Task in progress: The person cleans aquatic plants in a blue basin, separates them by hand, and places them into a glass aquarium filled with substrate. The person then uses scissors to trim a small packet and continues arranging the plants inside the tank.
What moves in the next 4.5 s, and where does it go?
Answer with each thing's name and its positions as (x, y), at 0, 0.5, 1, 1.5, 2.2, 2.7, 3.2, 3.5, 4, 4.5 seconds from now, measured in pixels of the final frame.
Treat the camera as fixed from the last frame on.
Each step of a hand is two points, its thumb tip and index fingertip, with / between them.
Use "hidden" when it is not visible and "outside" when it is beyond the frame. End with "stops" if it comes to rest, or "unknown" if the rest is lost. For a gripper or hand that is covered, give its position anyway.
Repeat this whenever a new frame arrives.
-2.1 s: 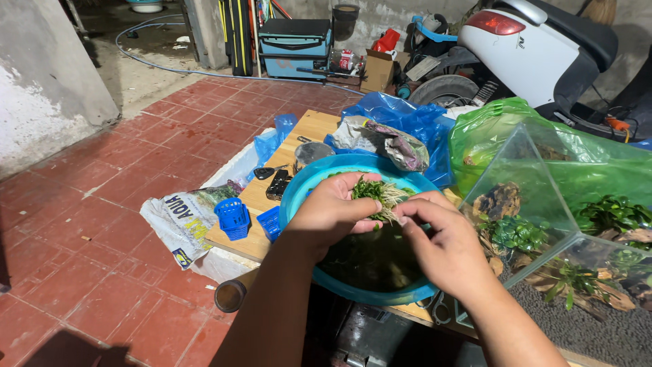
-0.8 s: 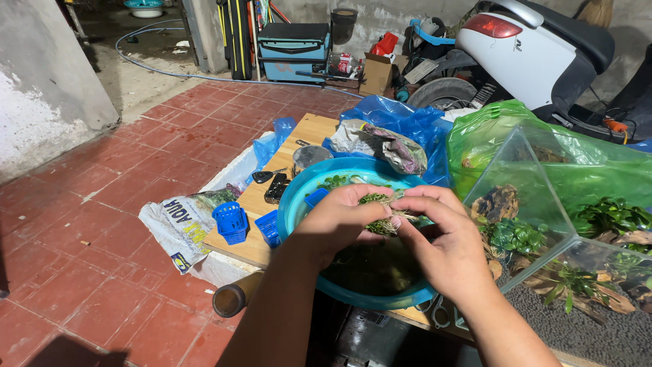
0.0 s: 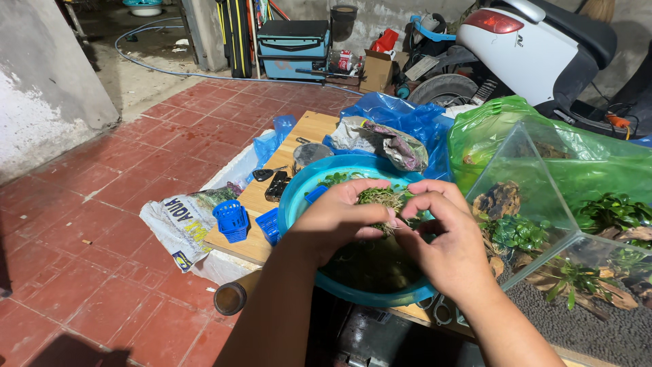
green aquatic plant clump with white roots: (383, 206) (381, 204) (384, 204) (385, 204) (391, 208) (386, 207) (391, 208) (367, 198) (368, 221) (385, 218)
left hand: (390, 215)/(392, 188) (385, 219)/(391, 186) (384, 215)/(400, 193) (384, 217)/(391, 188) (397, 226)/(408, 198) (390, 224)/(398, 196) (390, 219)/(404, 195) (374, 211)/(375, 188) (375, 234)/(370, 222) (385, 205)/(391, 197)
right hand: (397, 224)/(406, 215) (401, 215)/(399, 207) (413, 215)/(403, 209) (396, 218)/(405, 205) (411, 213)/(411, 213) (408, 215)/(412, 209) (422, 215)/(423, 217) (402, 237)/(392, 240) (389, 240)/(388, 239) (400, 220)/(401, 205)

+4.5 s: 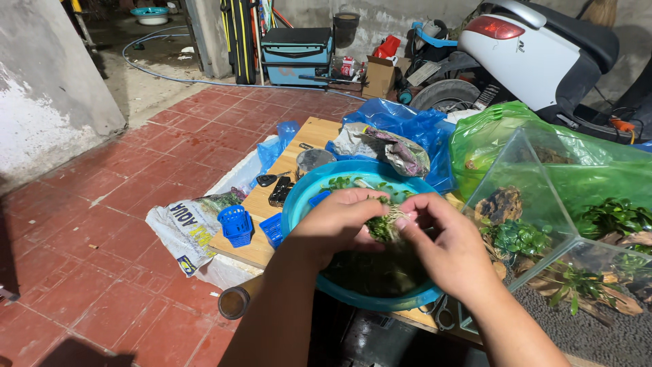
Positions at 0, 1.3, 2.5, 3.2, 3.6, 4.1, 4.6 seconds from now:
green aquatic plant clump with white roots: (385, 222) (385, 218) (384, 207) (376, 204) (384, 212) (366, 204) (379, 220)
left hand: (385, 209)/(392, 201) (393, 201)/(395, 203) (393, 217)/(393, 197) (371, 209)/(367, 193) (392, 213)/(391, 199) (370, 214)/(367, 194) (391, 243)/(388, 184)
right hand: (400, 224)/(401, 209) (399, 223)/(404, 217) (394, 227)/(396, 218) (399, 226)/(397, 223) (399, 225)/(403, 217) (391, 247)/(394, 247) (392, 240)/(387, 208)

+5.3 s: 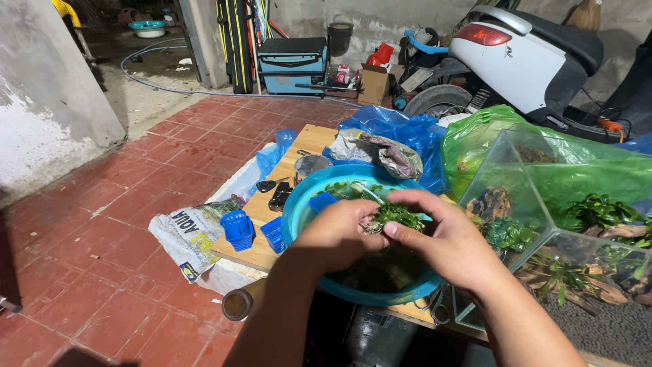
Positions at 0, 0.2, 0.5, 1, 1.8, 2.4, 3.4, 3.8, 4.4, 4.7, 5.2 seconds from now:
green aquatic plant clump with white roots: (392, 219) (390, 225) (391, 216) (393, 193) outside outside outside outside outside outside outside
left hand: (392, 245)/(385, 229) (393, 266)/(377, 245) (376, 244)/(364, 255) (383, 227)/(364, 209) outside/(609, 174) (646, 248)/(609, 242) (609, 239)/(576, 235) (603, 246)/(570, 237) (601, 250)/(565, 238) (577, 249)/(558, 239) (603, 211)/(579, 208)
right hand: (388, 226)/(388, 191) (393, 220)/(391, 194) (393, 214)/(389, 187) (391, 200)/(383, 170) outside outside outside outside outside outside outside/(651, 265)

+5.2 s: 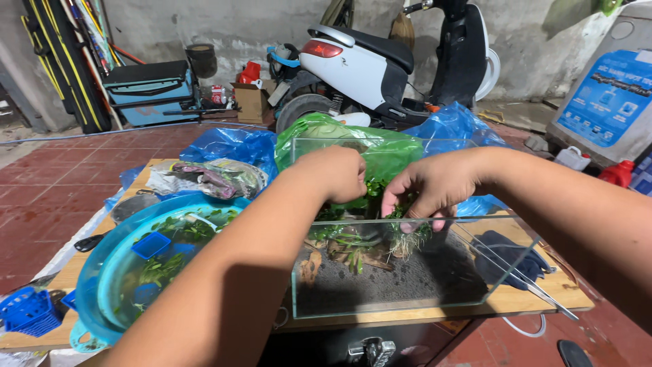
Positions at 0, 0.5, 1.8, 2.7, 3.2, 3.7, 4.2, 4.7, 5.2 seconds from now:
green aquatic plant clump with white roots: (407, 229) (407, 236) (417, 234) (411, 234) (409, 246) (410, 250) (412, 254) (416, 266) (418, 254)
left hand: (366, 188)/(357, 189) (341, 192)/(335, 198) (341, 194)/(332, 199) (340, 197)/(333, 199) (342, 193)/(334, 198) stops
right hand: (403, 234)/(394, 222) (404, 237)/(396, 229) (419, 232)/(412, 219) (409, 238)/(402, 225) (408, 248)/(415, 235) (416, 247)/(434, 238) (432, 255)/(415, 238) (418, 255)/(410, 248) (431, 240)/(434, 238)

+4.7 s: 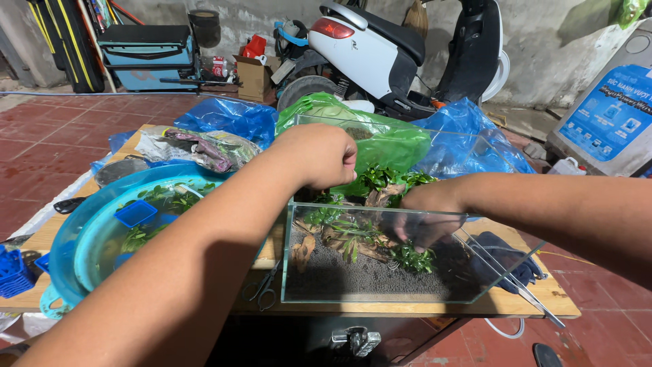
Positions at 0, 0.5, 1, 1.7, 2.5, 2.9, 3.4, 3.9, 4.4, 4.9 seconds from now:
green aquatic plant clump with white roots: (413, 259) (415, 247) (402, 247) (398, 255) (408, 249) (407, 249) (412, 252) (451, 239) (448, 238) (448, 246)
left hand: (349, 174)/(341, 177) (350, 173)/(339, 177) (350, 172)/(339, 177) (350, 170)/(339, 175) (350, 169)/(341, 174) (349, 169)/(342, 174) (349, 172)/(341, 177) (355, 176)/(342, 177) (400, 252)/(393, 246) (383, 258)/(384, 238)
right hand: (417, 248)/(408, 240) (430, 234)/(433, 233) (431, 243)/(413, 248) (414, 260)/(396, 243) (434, 254)/(426, 235) (406, 236)/(419, 227) (424, 256)/(435, 237) (456, 234)/(437, 218) (450, 224)/(440, 217) (455, 240)/(444, 230)

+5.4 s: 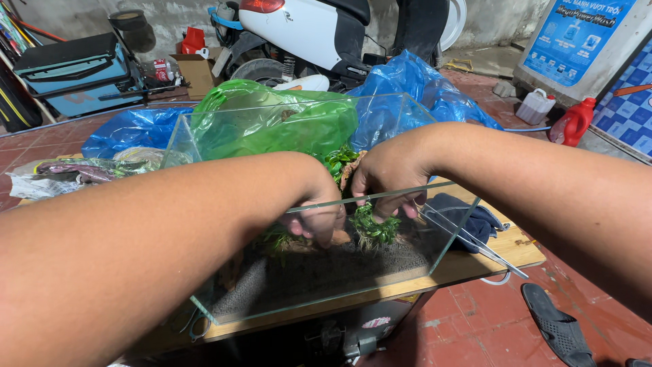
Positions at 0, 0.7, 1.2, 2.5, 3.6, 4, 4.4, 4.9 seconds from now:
green aquatic plant clump with white roots: (374, 228) (375, 232) (374, 231) (373, 233) (379, 221) (336, 172) (144, 179) (21, 342)
small orange-brown stone piece: (338, 238) (338, 238) (338, 238) (333, 249) (329, 209) (266, 167) (61, 297) outside
left hand: (325, 248)/(326, 239) (319, 248)/(316, 242) (308, 253)/(313, 246) (305, 243)/(317, 242) (322, 219)/(316, 210) (271, 178)/(266, 158) (104, 276)/(130, 245) (16, 366)/(72, 315)
right hand: (381, 221)/(372, 210) (381, 224)/(370, 210) (379, 223)/(369, 211) (382, 226)/(373, 212) (385, 213)/(381, 205) (348, 162)/(334, 152) (164, 149)/(167, 165) (15, 321)/(30, 312)

